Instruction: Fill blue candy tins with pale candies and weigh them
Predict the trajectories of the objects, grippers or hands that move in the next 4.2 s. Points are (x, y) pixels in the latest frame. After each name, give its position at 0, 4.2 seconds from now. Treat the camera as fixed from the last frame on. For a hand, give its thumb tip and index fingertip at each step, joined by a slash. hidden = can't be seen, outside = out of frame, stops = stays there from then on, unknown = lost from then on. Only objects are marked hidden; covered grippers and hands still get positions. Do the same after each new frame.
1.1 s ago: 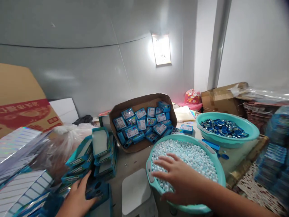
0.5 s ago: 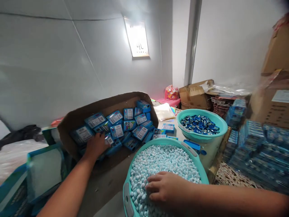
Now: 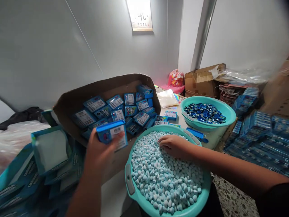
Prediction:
blue candy tin: (112, 135) (154, 155)
left hand: (122, 132)/(111, 128) (159, 160)/(155, 144)

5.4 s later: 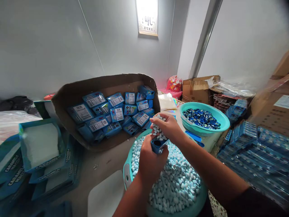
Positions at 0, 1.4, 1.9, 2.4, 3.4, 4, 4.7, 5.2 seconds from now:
handful of pale candies: (158, 130) (158, 132) (161, 135) (160, 141) (165, 142) hidden hidden hidden
right hand: (150, 118)/(153, 122) (151, 124)/(154, 129) (154, 125)/(157, 130) (154, 129)/(155, 134) (170, 116)/(160, 133) (161, 131)/(164, 137) (156, 139)/(157, 145) (165, 135)/(165, 135)

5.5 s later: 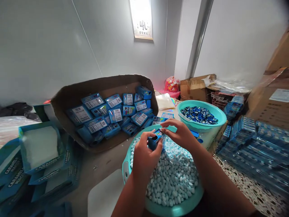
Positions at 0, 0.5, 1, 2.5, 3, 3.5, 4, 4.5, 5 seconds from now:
blue candy tin: (156, 140) (157, 141) (156, 142) (154, 142) (153, 141) (153, 143) (152, 136) (151, 138) (152, 139)
handful of pale candies: hidden hidden hidden hidden (169, 143) (166, 123) (151, 125) (147, 126) (148, 128)
left hand: (160, 139)/(155, 137) (162, 141)/(155, 130) (162, 140)/(155, 130) (158, 145)/(146, 135) (157, 145)/(152, 138) (156, 146)/(150, 137) (162, 140)/(158, 129) (157, 141)/(156, 129) (158, 142)/(157, 131)
right hand: (161, 129)/(160, 128) (162, 130)/(161, 132) (158, 134)/(158, 137) (168, 156)/(162, 144) (168, 149)/(164, 145) (156, 128)/(157, 126) (142, 118)/(145, 119) (139, 121)/(142, 122) (139, 121)/(142, 123)

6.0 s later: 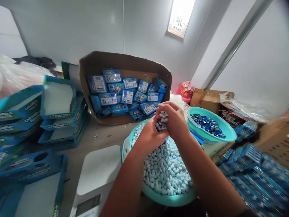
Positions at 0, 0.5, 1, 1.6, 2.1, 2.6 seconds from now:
blue candy tin: (161, 129) (160, 127) (161, 130) (160, 130) (162, 136) (161, 137)
handful of pale candies: (163, 119) (162, 123) (164, 125) hidden hidden hidden
left hand: (167, 132)/(169, 122) (166, 132)/(169, 119) (167, 132)/(170, 119) (167, 133)/(162, 112) (165, 127)/(161, 122) (163, 125)/(161, 128)
right hand: (159, 105)/(160, 107) (164, 103)/(159, 113) (167, 105)/(158, 117) (168, 123)/(165, 127) (170, 120)/(166, 117) (167, 124)/(162, 125)

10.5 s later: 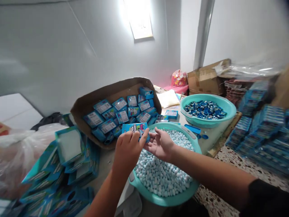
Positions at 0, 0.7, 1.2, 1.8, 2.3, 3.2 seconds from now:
blue candy tin: (135, 131) (135, 138) (103, 176) (105, 180) (102, 181) (113, 160)
left hand: (140, 138)/(148, 131) (133, 144)/(136, 131) (106, 182)/(99, 176) (104, 185)/(96, 173) (60, 197)/(57, 195) (118, 168)/(121, 157)
right hand: (153, 129)/(145, 132) (149, 130)/(148, 127) (141, 156)/(137, 148) (144, 172)/(137, 169) (146, 165)/(141, 164) (137, 143)/(128, 157)

